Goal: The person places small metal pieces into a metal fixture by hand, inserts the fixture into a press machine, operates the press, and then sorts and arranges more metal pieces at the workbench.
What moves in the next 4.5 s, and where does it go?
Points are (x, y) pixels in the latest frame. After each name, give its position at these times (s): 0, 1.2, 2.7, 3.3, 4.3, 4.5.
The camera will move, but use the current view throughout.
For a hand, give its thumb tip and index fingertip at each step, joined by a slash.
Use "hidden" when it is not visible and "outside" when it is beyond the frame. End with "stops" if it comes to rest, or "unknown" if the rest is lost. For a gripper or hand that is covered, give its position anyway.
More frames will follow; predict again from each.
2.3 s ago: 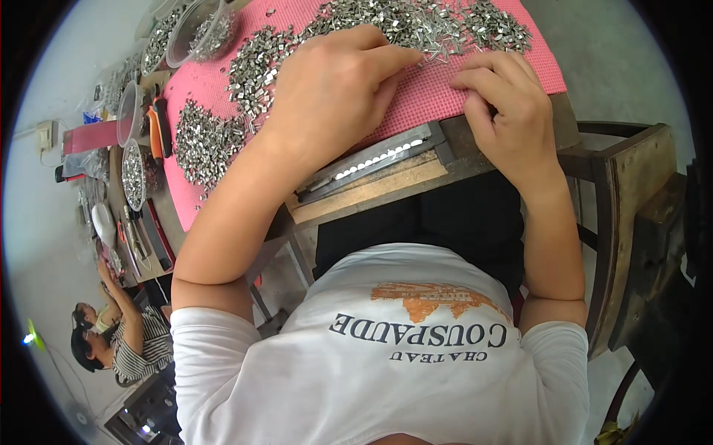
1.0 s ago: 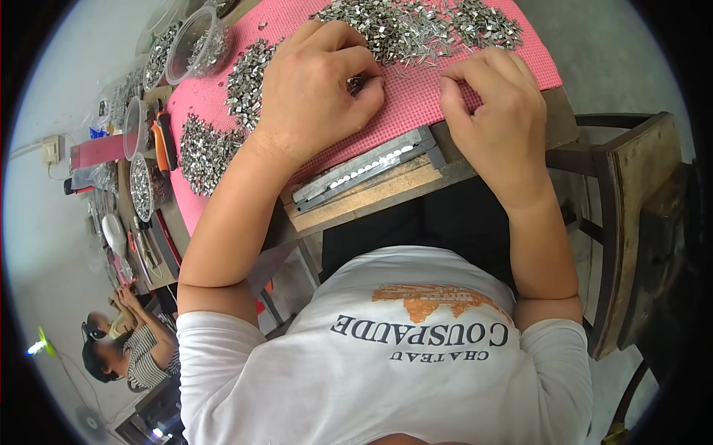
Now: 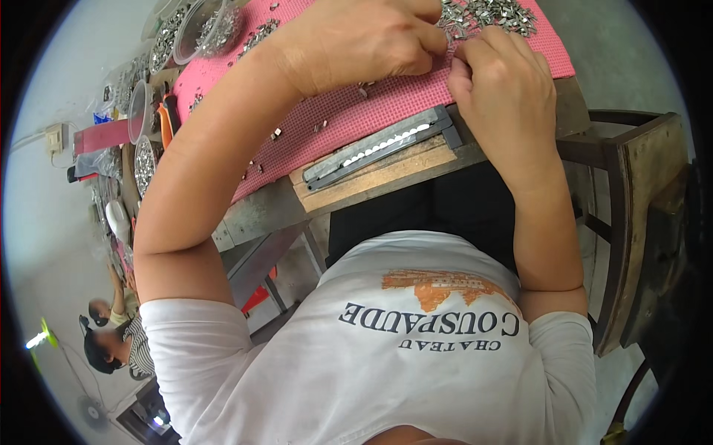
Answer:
dark hinged metal fixture: (382, 149) (377, 151) (410, 137) (409, 136) (410, 134) (405, 130)
silver metal link band: (385, 145) (380, 145) (410, 130) (407, 129) stops
left hand: (405, 74)/(405, 65) (382, 103)/(378, 95) (383, 129)/(386, 123) (394, 136)/(389, 128) (385, 148)/(394, 133) (388, 151)/(405, 139)
right hand: (461, 65)/(467, 64) (428, 123)/(433, 119) (433, 121)/(431, 113) (426, 127)/(421, 115) (434, 131)/(423, 119) (433, 130)/(423, 117)

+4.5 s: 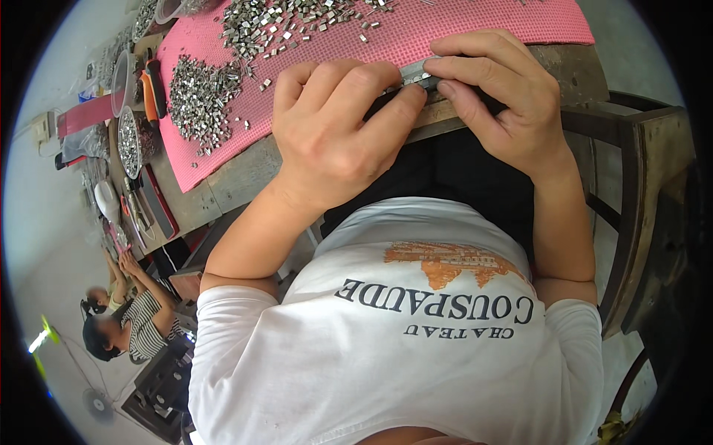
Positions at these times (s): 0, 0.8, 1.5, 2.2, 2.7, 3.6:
dark hinged metal fixture: (414, 80) (413, 84) (412, 87) (416, 92) (420, 92) (420, 102)
silver metal link band: (414, 78) (416, 77) (417, 77) (423, 81) (427, 80) (425, 98)
left hand: (395, 104)/(416, 89) (347, 69)/(379, 59) (395, 81)/(397, 69) (399, 81)/(399, 72) (400, 82)/(406, 75) (396, 125)/(393, 73)

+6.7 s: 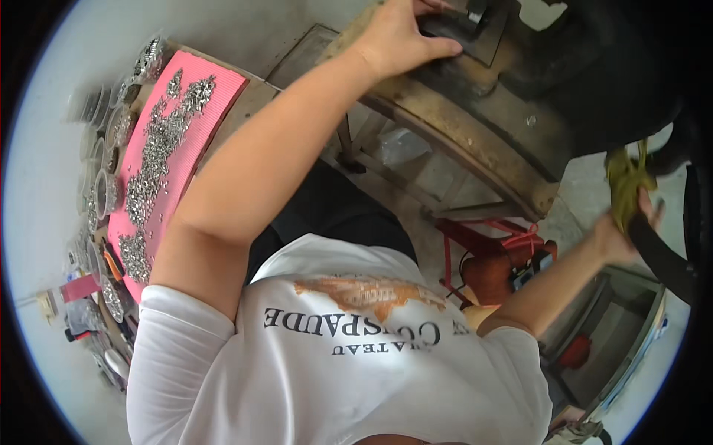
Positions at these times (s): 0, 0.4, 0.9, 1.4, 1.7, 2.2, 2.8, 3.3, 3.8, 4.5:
dark hinged metal fixture: (455, 24) outside (273, 168) (163, 192) (177, 196) (169, 216) (167, 207) stops
silver metal link band: hidden hidden hidden hidden hidden hidden hidden (203, 175) (174, 115) (160, 50)
left hand: (459, 48)/(432, 3) (463, 24)/outside (292, 137)/(309, 98) (207, 200)/(171, 170) (204, 209)/(178, 186) (169, 281)/(150, 284) (197, 207)/(179, 188) (183, 203)/(174, 185) (191, 210)/(177, 197) (199, 215)/(187, 199)

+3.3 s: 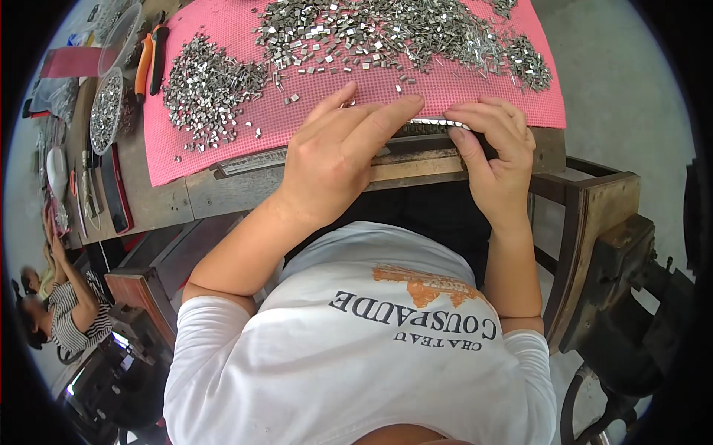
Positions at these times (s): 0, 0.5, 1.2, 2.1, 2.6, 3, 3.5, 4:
silver metal link band: (435, 122) (494, 36) outside hidden hidden hidden hidden hidden
left hand: (381, 122)/(413, 101) (393, 152)/(405, 123) (396, 168)/(412, 142) unknown
right hand: (450, 134)/(449, 119) (513, 47)/(514, 41) outside unknown

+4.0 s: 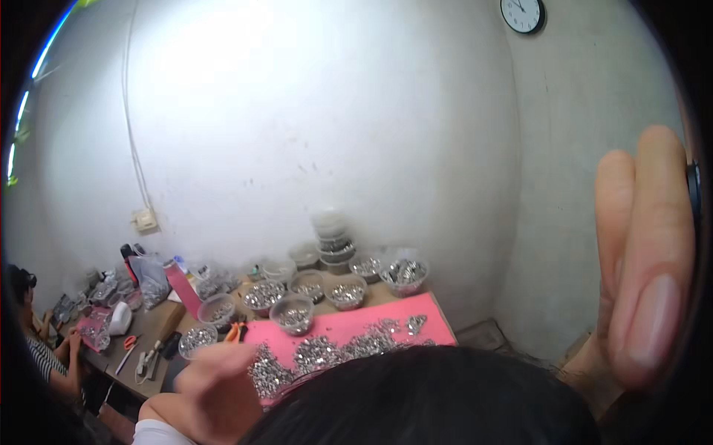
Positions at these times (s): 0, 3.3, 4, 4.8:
left hand: (232, 396)/(240, 370) (124, 348)/(138, 364) outside (251, 436)/outside
right hand: (654, 360)/(646, 256) outside unknown

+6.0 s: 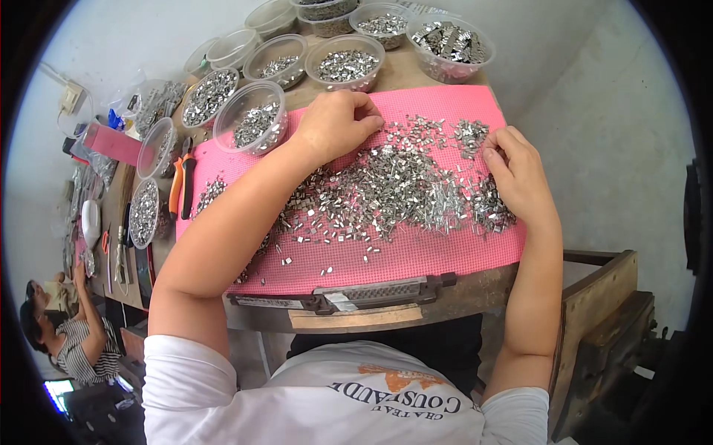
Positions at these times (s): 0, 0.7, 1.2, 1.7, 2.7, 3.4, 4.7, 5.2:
small silver metal link: hidden (494, 150) (490, 162) (490, 159) hidden (439, 283) hidden hidden
small silver metal link: hidden hidden hidden (395, 159) (396, 226) (388, 291) hidden hidden
left hand: (376, 125)/(370, 118) (370, 132)/(365, 126) (370, 127)/(363, 124) (392, 158)/(391, 163) (388, 234)/(388, 228) (372, 291)/(376, 286) (397, 295)/(403, 287) (369, 171)/(366, 159)
right hand: (490, 152)/(491, 151) (502, 150)/(502, 149) (497, 164)/(497, 158) (496, 163)/(495, 158) (499, 172)/(502, 167) (445, 283)/(445, 278) (419, 291)/(418, 274) (456, 210)/(454, 205)

